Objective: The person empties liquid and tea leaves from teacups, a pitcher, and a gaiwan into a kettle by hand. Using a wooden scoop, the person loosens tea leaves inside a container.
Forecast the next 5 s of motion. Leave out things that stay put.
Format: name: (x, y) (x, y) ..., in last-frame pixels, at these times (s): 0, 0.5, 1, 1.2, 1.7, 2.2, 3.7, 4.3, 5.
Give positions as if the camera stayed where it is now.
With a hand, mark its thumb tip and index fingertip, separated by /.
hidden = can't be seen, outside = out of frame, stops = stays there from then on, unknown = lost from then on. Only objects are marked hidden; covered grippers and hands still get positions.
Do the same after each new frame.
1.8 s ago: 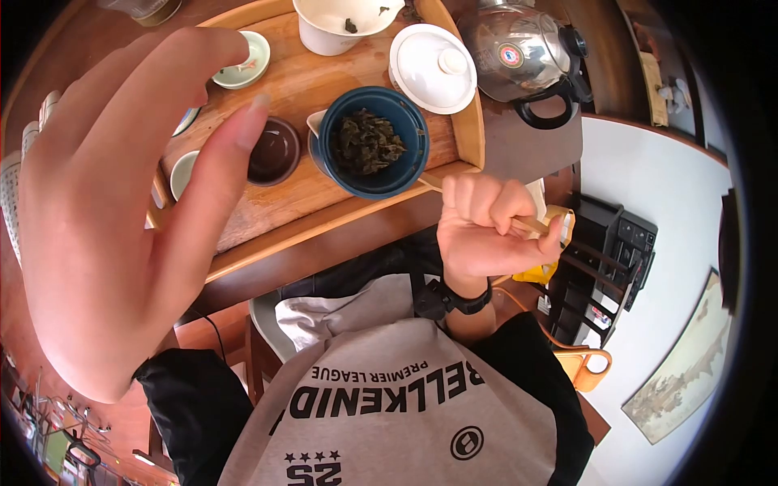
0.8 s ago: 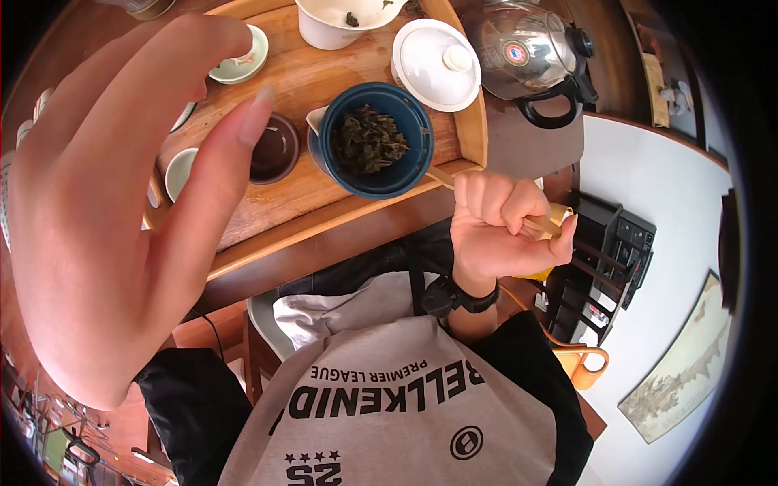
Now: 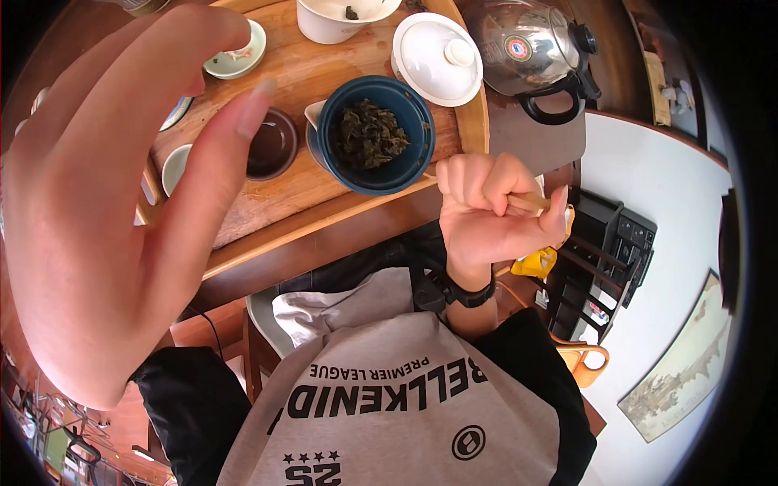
wooden tea scoop: (486, 191) (494, 179) (495, 186) (491, 186) (494, 195) (487, 190) (489, 144) (487, 100) (507, 118)
left hand: (208, 97)/(218, 42) (222, 101)/(230, 44) (218, 96)/(229, 42) (218, 101)/(228, 47) (228, 103)/(234, 45) (234, 103)/(241, 46) (223, 122)/(238, 51) unknown
right hand: (579, 195)/(501, 212) (579, 171)/(520, 192) (581, 188)/(520, 204) (578, 191)/(510, 205) (583, 199)/(514, 214) (573, 189)/(499, 206) (651, 138)/(546, 175) (638, 112)/(566, 124) (667, 176)/(598, 177)

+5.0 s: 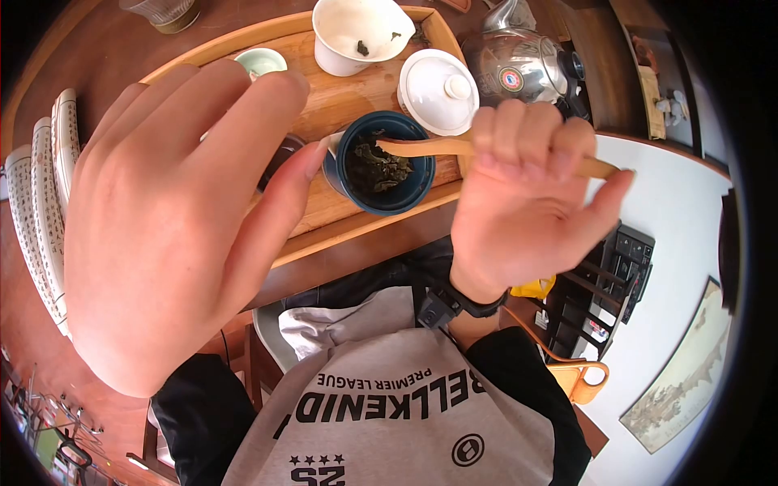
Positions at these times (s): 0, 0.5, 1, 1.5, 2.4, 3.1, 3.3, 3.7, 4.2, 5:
wooden tea scoop: (492, 149) (501, 179) (499, 210) (503, 216) (413, 273) (489, 229) (484, 225) (478, 217) (497, 219) (513, 210)
right hand: (634, 187)/(569, 194) (646, 232)/(556, 221) (630, 306)/(520, 250) (643, 327)/(540, 273) (426, 405)/(428, 329) (576, 275)/(507, 259) (566, 256)/(496, 250) (558, 236)/(484, 234) (583, 254)/(514, 245) (643, 286)/(568, 270)

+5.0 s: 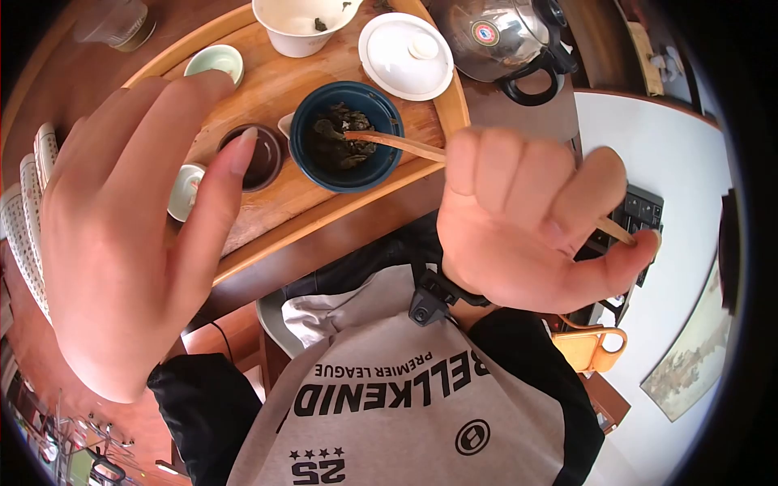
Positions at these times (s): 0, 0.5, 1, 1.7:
wooden tea scoop: (486, 168) (468, 164) (465, 157) (423, 131)
left hand: (204, 135)/(205, 87) (210, 139)/(211, 89) (212, 141)/(214, 95) (213, 148)/(217, 101)
right hand: (658, 253)/(563, 236) (652, 229)/(525, 217) (649, 216)/(515, 214) (616, 148)/(476, 159)

